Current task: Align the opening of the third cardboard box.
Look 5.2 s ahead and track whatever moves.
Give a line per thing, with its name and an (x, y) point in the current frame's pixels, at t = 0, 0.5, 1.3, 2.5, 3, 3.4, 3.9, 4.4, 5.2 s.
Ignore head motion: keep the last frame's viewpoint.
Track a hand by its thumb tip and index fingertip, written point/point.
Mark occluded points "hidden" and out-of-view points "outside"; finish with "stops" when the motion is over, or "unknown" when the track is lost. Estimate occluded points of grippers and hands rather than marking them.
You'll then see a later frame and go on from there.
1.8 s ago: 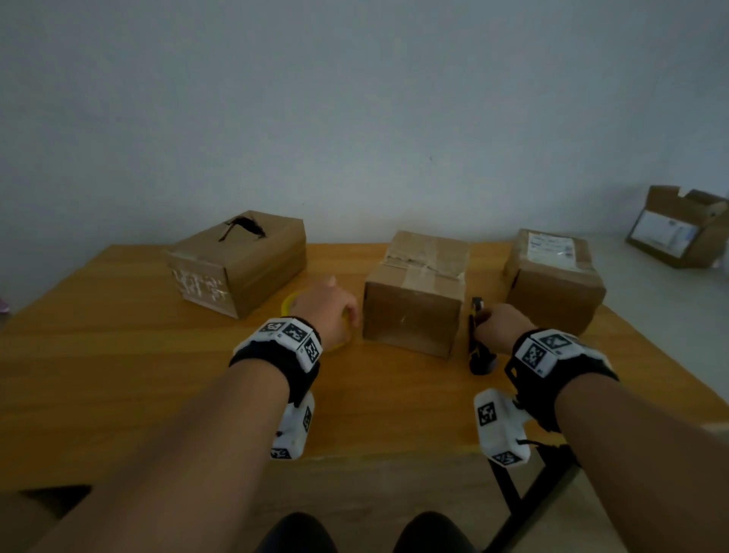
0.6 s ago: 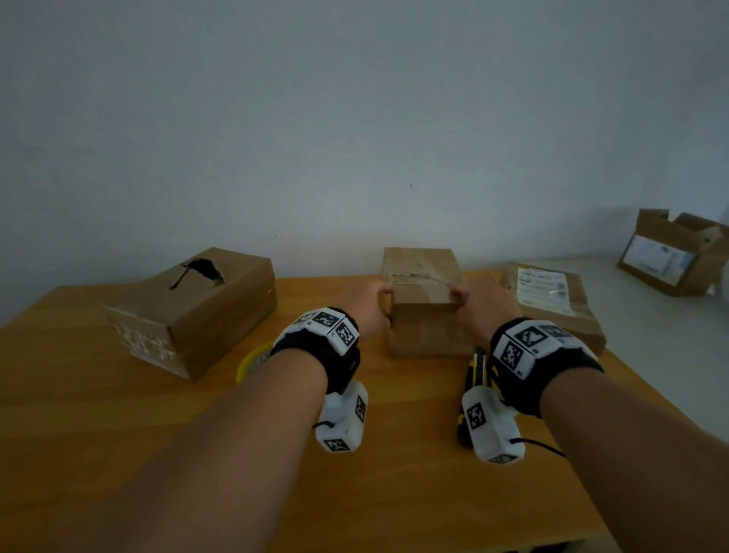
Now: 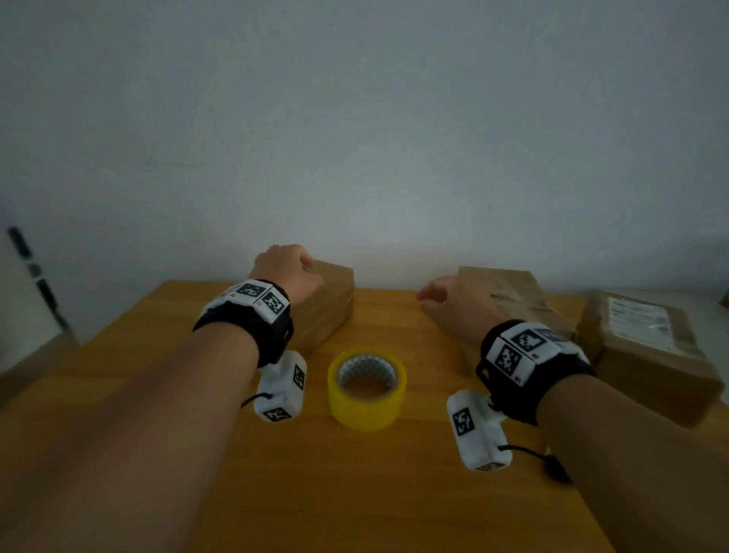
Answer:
cardboard box with torn top: (313, 303) (295, 312) (322, 362) (332, 425) stops
left hand: (323, 279)/(315, 265) (298, 325)/(277, 300) (315, 335)/(290, 294) (298, 392)/(328, 361) (311, 394)/(324, 370) (324, 370)/(325, 372) (334, 385)/(319, 378) (324, 394)/(310, 386) (325, 397)/(336, 375)
right hand: (419, 298)/(414, 296) (389, 359)/(416, 366) (362, 334)/(367, 309) (382, 363)/(357, 351) (370, 369)/(349, 363) (357, 368)/(349, 375) (356, 377)/(358, 359) (347, 379)/(363, 368) (353, 385)/(344, 363)

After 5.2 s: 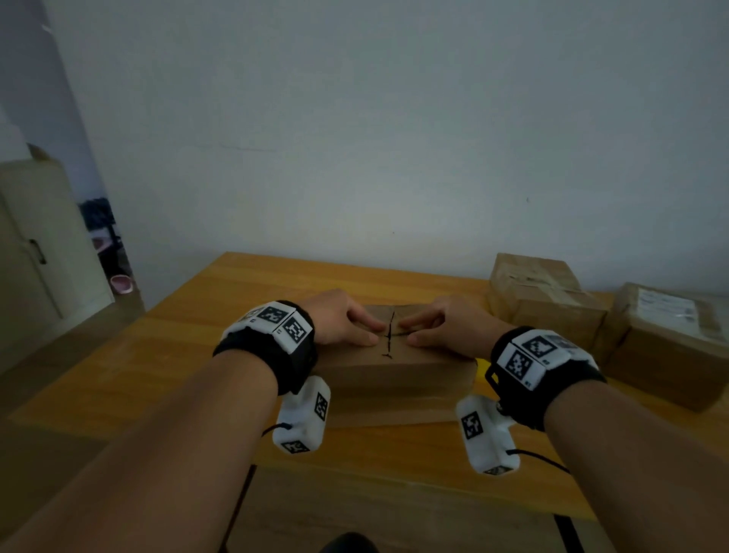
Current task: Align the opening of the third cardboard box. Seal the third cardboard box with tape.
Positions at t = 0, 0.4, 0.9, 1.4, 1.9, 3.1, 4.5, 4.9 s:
yellow tape roll: (482, 368) (482, 368) (482, 368) (482, 368) (476, 337) (454, 273) (463, 275) (462, 270)
left hand: (381, 341)/(389, 327) (377, 337)/(383, 313) (372, 321)/(379, 307) (398, 370)/(403, 312) (401, 369)/(402, 311) (462, 254)/(455, 270) (452, 247)/(464, 258) (457, 260)/(462, 255)
right hand: (404, 335)/(395, 319) (403, 335)/(395, 319) (441, 301)/(432, 298) (478, 359)/(472, 339) (470, 339)/(487, 356) (474, 235)/(460, 250) (485, 264)/(480, 276) (471, 265)/(472, 268)

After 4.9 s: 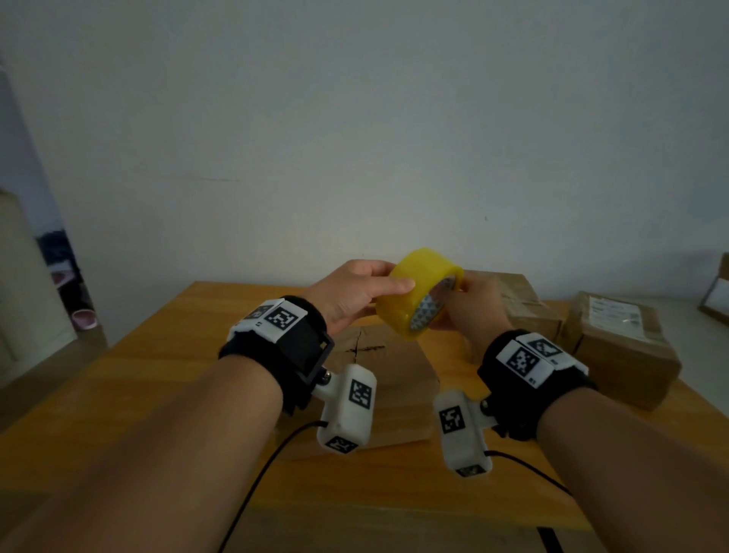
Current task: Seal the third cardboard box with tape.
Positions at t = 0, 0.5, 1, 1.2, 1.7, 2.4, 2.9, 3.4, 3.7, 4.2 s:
yellow tape roll: (419, 292) (426, 286) (416, 298) (420, 299) (436, 278) (439, 282) (422, 296) (431, 294) (440, 288) (444, 272)
left hand: (413, 283)/(418, 278) (416, 281)/(423, 276) (413, 279)/(420, 281) (416, 283)/(422, 284) (406, 271)/(417, 271) (410, 273)/(428, 270) (408, 280)/(427, 281) (409, 284)/(429, 278) (411, 284)/(432, 273) (412, 271)/(429, 264)
right hand: (430, 285)/(431, 288) (422, 294)/(425, 290) (426, 288)/(434, 304) (428, 292)/(432, 310) (416, 292)/(418, 297) (420, 290)/(421, 292) (438, 284)/(435, 304) (421, 291)/(427, 285) (422, 295)/(424, 295) (419, 291)/(413, 296)

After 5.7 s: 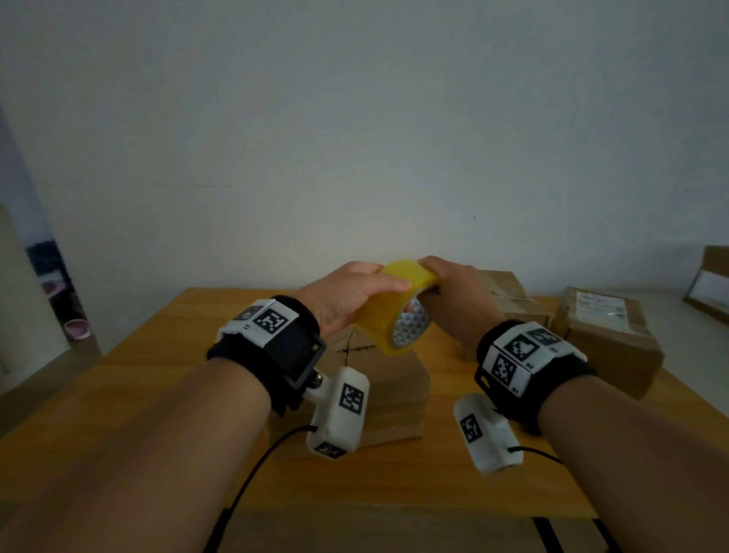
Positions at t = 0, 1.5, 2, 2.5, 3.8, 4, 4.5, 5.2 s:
yellow tape roll: (399, 308) (393, 313) (394, 309) (418, 309) (426, 331) (434, 326) (433, 327) (425, 325)
left hand: (409, 285)/(411, 289) (398, 304)/(405, 300) (393, 309)/(408, 297) (384, 293)/(411, 262) (392, 278)/(400, 283) (395, 275)/(402, 280) (387, 280)/(396, 270) (388, 280)/(396, 278)
right hand: (423, 284)/(412, 277) (420, 291)/(409, 284) (422, 289)/(409, 282) (426, 291)/(442, 302) (422, 339)/(427, 344) (416, 331)/(416, 344) (414, 342)/(420, 351) (413, 330)/(415, 347)

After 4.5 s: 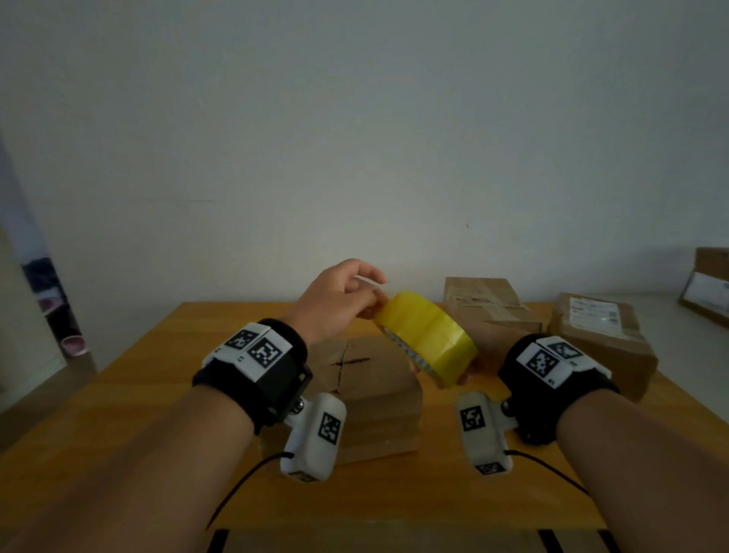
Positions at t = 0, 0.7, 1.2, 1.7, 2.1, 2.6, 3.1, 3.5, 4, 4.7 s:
cardboard box with torn top: (347, 400) (347, 400) (347, 400) (347, 400) (347, 400) (342, 398) (363, 378) stops
yellow tape roll: (425, 339) (417, 337) (409, 336) (410, 337) (398, 330) (326, 309) (358, 299) (374, 281) (431, 365) (436, 377)
left hand: (377, 292)/(386, 283) (378, 293)/(386, 290) (365, 276)/(369, 285) (372, 287)/(364, 250) (362, 268)/(360, 275) (293, 250)/(296, 258) (309, 272)/(315, 277) (323, 292)/(322, 296) (324, 305)/(314, 307) (332, 312)/(327, 320)
right hand: (407, 354)/(413, 363) (405, 342)/(409, 358) (415, 336)/(421, 344) (420, 355)/(432, 367) (390, 338)/(402, 359) (379, 399)/(360, 352) (366, 345)/(365, 296) (385, 266)/(391, 236) (384, 336)/(384, 330) (401, 356)/(393, 324)

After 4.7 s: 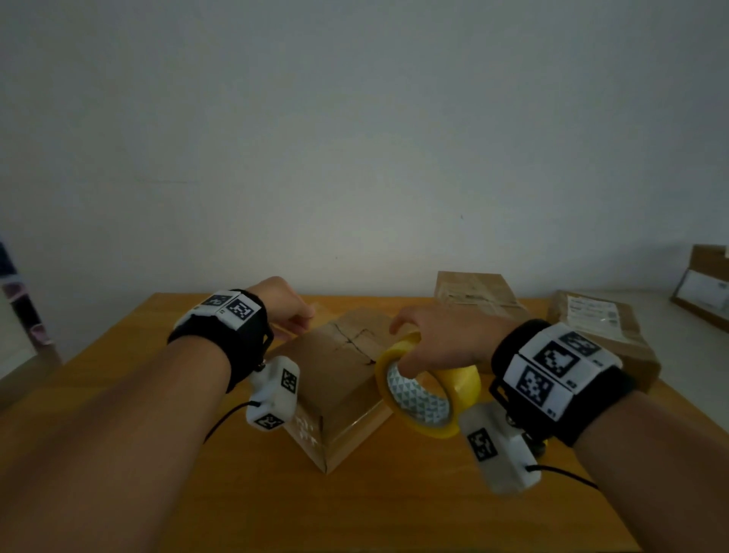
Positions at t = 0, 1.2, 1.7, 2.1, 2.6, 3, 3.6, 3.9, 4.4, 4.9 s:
yellow tape roll: (428, 385) (416, 320) (440, 340) (436, 341) (470, 367) (467, 373) (466, 366) (482, 398) (486, 429) (483, 459)
left hand: (316, 311)/(309, 320) (326, 218)/(329, 222) (318, 181)/(318, 187) (281, 225)/(281, 229) (308, 217)/(309, 221) (312, 239)/(315, 243) (306, 236)/(309, 242) (305, 262)/(305, 267) (320, 289)/(315, 293) (324, 305)/(314, 311)
right hand: (391, 365)/(383, 326) (401, 338)/(416, 287) (416, 337)/(439, 298) (419, 323)/(426, 284) (436, 349)/(445, 321) (445, 347)/(454, 341) (425, 354)/(455, 323) (438, 334)/(449, 348) (432, 363)/(439, 373) (422, 393)/(452, 391)

